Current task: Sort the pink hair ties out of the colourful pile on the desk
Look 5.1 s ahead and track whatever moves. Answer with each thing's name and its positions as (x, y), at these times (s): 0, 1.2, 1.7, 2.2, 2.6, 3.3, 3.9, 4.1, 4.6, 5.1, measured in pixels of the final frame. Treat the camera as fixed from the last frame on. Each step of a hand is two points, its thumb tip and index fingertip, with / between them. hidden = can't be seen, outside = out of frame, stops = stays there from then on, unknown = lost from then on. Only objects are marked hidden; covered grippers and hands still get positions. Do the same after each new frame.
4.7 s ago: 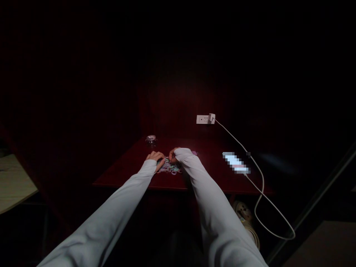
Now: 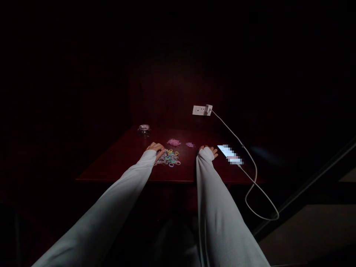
small pinkish-purple hair tie: hidden hidden (168, 149) (196, 146) (192, 145) hidden hidden hidden hidden hidden
left hand: (164, 150)/(162, 153) (163, 149)/(162, 151) (163, 149)/(162, 151) (163, 148)/(162, 152) (163, 148)/(161, 151) (156, 143)/(157, 149) (157, 142)/(157, 149) (157, 142)/(157, 149) (157, 143)/(157, 150) (159, 145)/(157, 150)

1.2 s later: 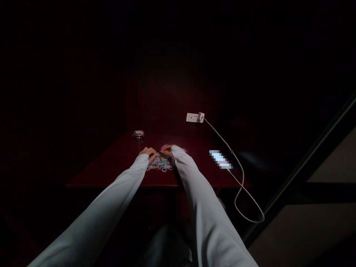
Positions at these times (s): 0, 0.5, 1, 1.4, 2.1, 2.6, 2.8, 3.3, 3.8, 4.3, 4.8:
small pinkish-purple hair tie: hidden (161, 154) (188, 151) (185, 150) hidden hidden hidden hidden hidden hidden hidden
left hand: (156, 154)/(155, 156) (157, 154)/(155, 156) (157, 153)/(156, 157) (156, 153)/(155, 156) (150, 147)/(151, 154) (150, 147)/(151, 154) (151, 147)/(151, 154) (151, 148)/(151, 155) (153, 150)/(151, 155) (159, 157)/(157, 155) (158, 156)/(157, 157)

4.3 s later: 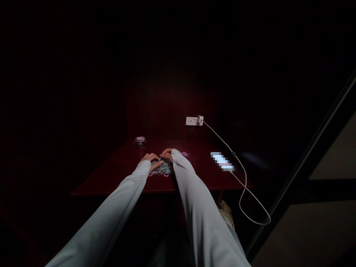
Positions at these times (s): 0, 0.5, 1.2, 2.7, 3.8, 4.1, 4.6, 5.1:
small pinkish-purple hair tie: (160, 156) (159, 157) hidden (178, 150) hidden hidden hidden hidden

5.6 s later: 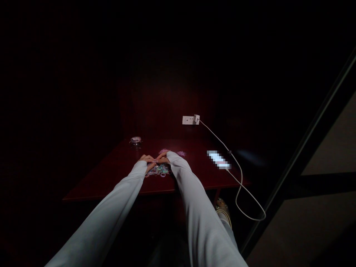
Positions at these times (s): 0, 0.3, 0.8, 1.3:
small pink hair tie: (156, 160) (156, 160) (173, 147) (182, 153)
right hand: (153, 162)/(155, 161) (153, 161)/(156, 161) (174, 148)/(173, 149) (188, 151)/(187, 152)

